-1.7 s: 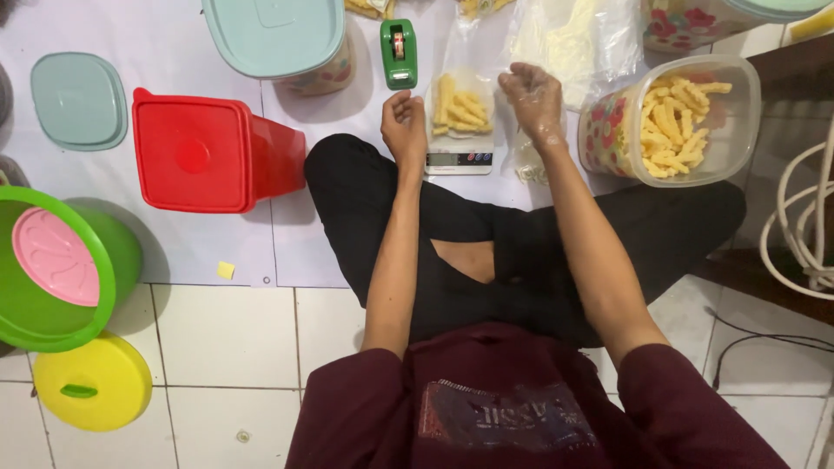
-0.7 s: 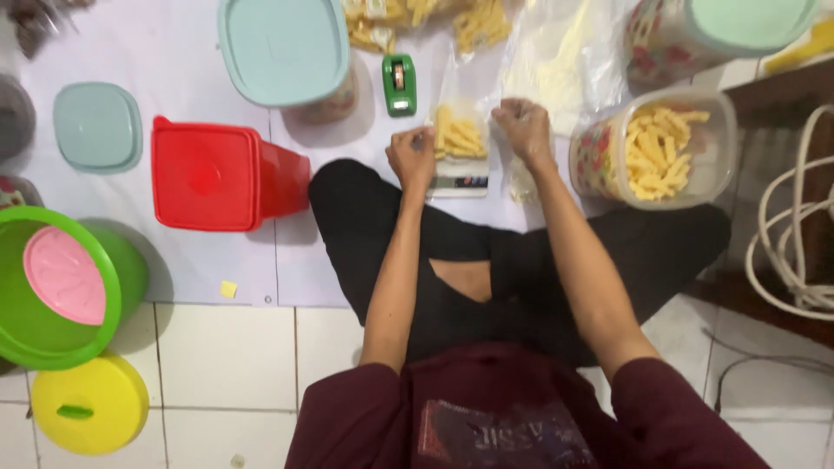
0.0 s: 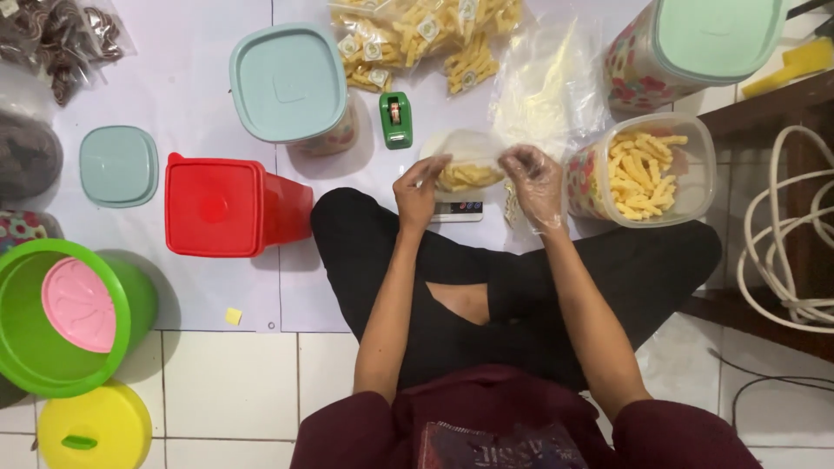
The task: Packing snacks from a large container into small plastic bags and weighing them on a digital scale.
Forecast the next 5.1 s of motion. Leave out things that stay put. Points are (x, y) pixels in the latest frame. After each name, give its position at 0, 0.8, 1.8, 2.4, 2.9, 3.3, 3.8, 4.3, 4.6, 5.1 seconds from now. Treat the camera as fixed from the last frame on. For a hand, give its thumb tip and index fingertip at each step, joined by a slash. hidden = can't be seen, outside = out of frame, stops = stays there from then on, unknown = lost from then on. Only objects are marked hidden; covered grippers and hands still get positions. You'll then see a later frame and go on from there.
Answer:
clear plastic bag of yellow snack sticks: (467, 167) (465, 187) (498, 223) (489, 207) (485, 206) (503, 191) (445, 184) (435, 186) stops
left hand: (443, 165)/(446, 160) (457, 169)/(461, 178) (452, 212)/(476, 212) (463, 203)/(482, 183) (464, 194)/(484, 174) (462, 194)/(458, 132) (430, 204)/(429, 173) (413, 199)/(409, 173) (424, 203)/(421, 176) (422, 203)/(420, 176)
right hand: (501, 160)/(503, 156) (512, 166)/(516, 145) (554, 208)/(547, 201) (536, 191)/(547, 175) (517, 211)/(516, 168) (513, 144)/(511, 126) (552, 124)/(544, 115) (539, 236)/(544, 221) (540, 230)/(547, 225) (541, 227)/(544, 223)

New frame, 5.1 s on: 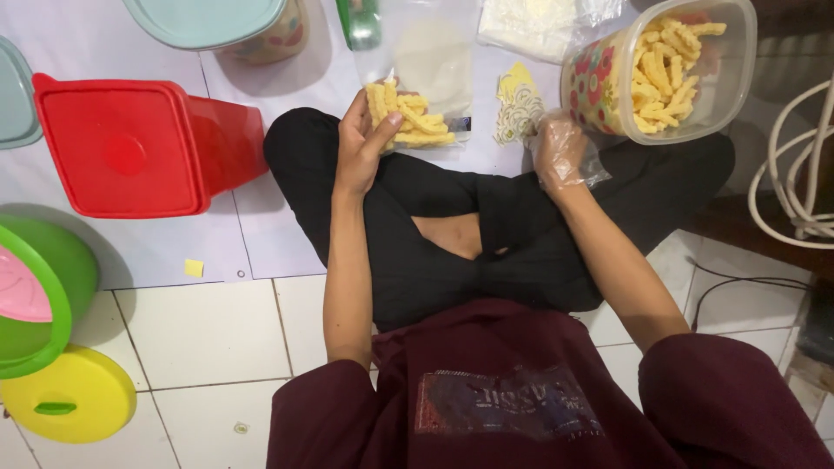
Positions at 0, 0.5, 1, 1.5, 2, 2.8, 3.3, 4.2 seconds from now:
clear plastic bag of yellow snack sticks: (414, 98) (449, 126) (478, 152) (484, 167) (472, 166) (479, 172) (478, 158) (486, 140)
small round paper label: hidden (580, 112) (563, 121) (569, 131) (596, 109) (546, 126) (539, 140) (534, 151)
left hand: (398, 121)/(392, 84) (424, 154)/(423, 93) (451, 169)/(454, 132) (462, 150)/(477, 155) (467, 166)/(461, 141) (480, 186)/(473, 166) (469, 163)/(481, 144) (479, 145)/(491, 125)
right hand: (534, 141)/(537, 135) (588, 118)/(583, 104) (586, 123)/(589, 114) (593, 126)/(586, 104) (616, 123)/(624, 94) (562, 146)/(572, 124) (555, 157)/(570, 119) (575, 158)/(552, 149)

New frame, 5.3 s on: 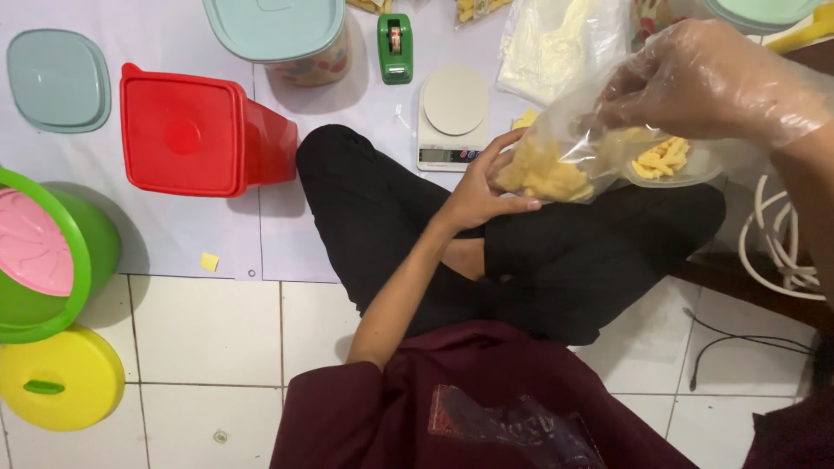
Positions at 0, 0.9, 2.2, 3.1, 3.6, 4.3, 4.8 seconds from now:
clear plastic bag of yellow snack sticks: (558, 156) (581, 145) (547, 125) (533, 132) (529, 135) (519, 147) (510, 164)
left hand: (532, 210)/(528, 133) (547, 195)/(550, 142) (543, 177)/(525, 125) (530, 180)/(511, 137) (508, 139)/(503, 117) (486, 118)/(506, 128) (479, 113)/(507, 126)
right hand: (608, 123)/(623, 100) (667, 104)/(656, 92) (559, 140)/(569, 133) (557, 137)/(560, 134) (561, 127)/(567, 119) (567, 128)/(574, 125) (579, 121)/(569, 118)

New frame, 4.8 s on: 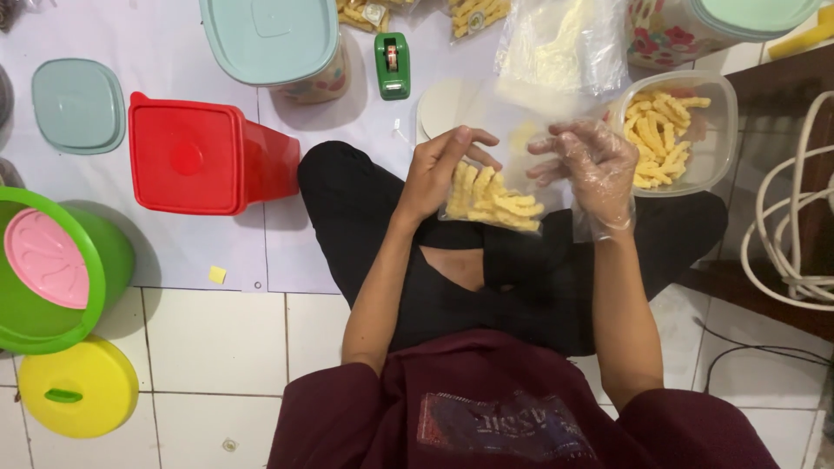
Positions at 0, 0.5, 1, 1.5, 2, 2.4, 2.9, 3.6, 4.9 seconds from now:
clear plastic bag of yellow snack sticks: (500, 180) (499, 183) (494, 194) (496, 179) (505, 183) (512, 184) (519, 170) (511, 180) (493, 203)
left hand: (466, 131)/(496, 143) (476, 159)/(495, 154) (461, 162)/(486, 139) (450, 170)/(480, 167) (466, 169)/(486, 134) (459, 179)/(490, 168) (487, 164)/(494, 140) (508, 180)/(504, 147) (490, 156)/(494, 160)
right hand: (567, 136)/(559, 133) (560, 158)/(553, 151) (562, 156)/(553, 135) (569, 176)/(551, 151) (546, 166)/(557, 147) (567, 164)/(566, 158) (563, 159)/(581, 130) (527, 170)/(531, 164) (514, 155)/(519, 148)

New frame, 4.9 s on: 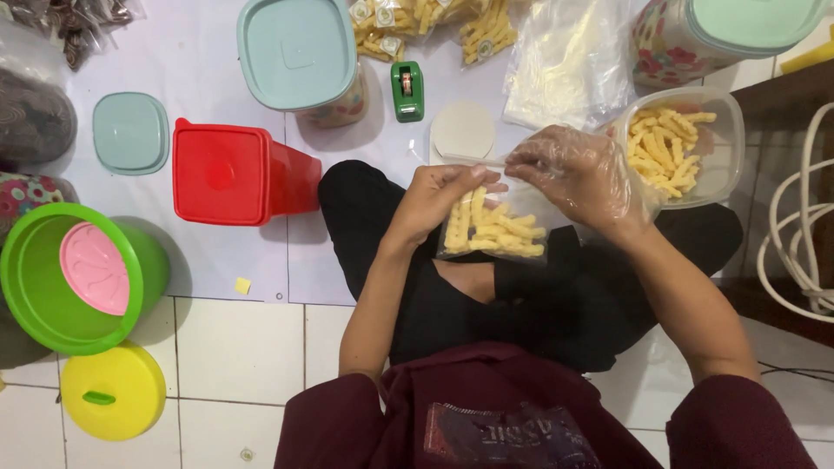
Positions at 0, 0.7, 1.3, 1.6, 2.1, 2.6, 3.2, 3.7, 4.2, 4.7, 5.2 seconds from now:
clear plastic bag of yellow snack sticks: (493, 216) (490, 208) (474, 212) (475, 218) (495, 206) (509, 201) (511, 203) (504, 204) (496, 202) stops
green tape dispenser: (407, 91) (407, 91) (407, 91) (407, 91) (407, 91) (407, 91) (407, 91) (419, 99) stops
left hand: (488, 172)/(494, 178) (488, 182)/(490, 172) (469, 183)/(469, 170) (465, 190)/(466, 177) (414, 149)/(422, 136) (406, 102)/(412, 110) (407, 110)/(411, 113) (410, 128)/(408, 125) (412, 127)/(412, 128) stops
right hand: (510, 171)/(515, 165) (507, 188)/(510, 168) (494, 186)/(500, 169) (493, 192)/(497, 181) (509, 178)/(512, 172) (536, 180)/(534, 172) (534, 183)/(532, 175) (521, 180)/(523, 177) (509, 178)/(511, 174) stops

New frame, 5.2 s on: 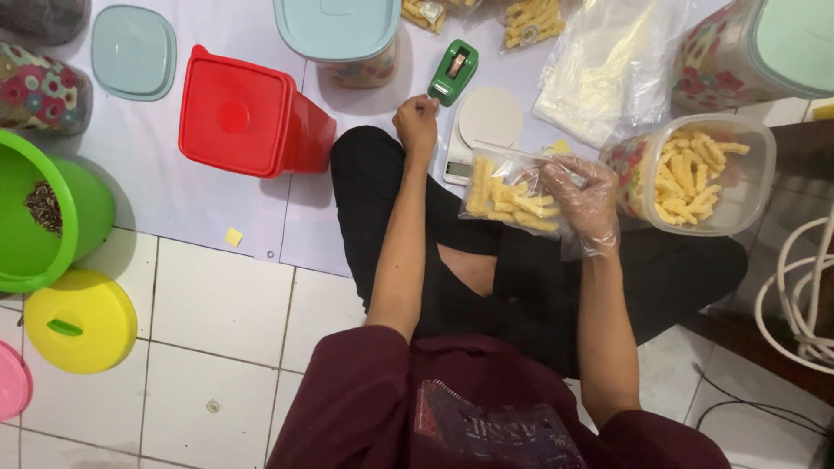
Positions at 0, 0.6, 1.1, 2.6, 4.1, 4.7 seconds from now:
clear plastic bag of yellow snack sticks: (513, 190) (526, 191) (534, 190) (529, 203) (522, 68) hidden
piece of clear tape: (434, 103) (531, 172) (539, 167) hidden hidden hidden
left hand: (433, 103)/(429, 104) (529, 180)/(528, 174) (536, 177)/(531, 176) (551, 185)/(512, 158) (469, 138)/(456, 107) (441, 117)/(432, 111)
right hand: (538, 169)/(544, 163) (543, 172)/(551, 166) (546, 174)/(551, 167) (549, 184)/(569, 177) (565, 22)/(547, 14) unknown

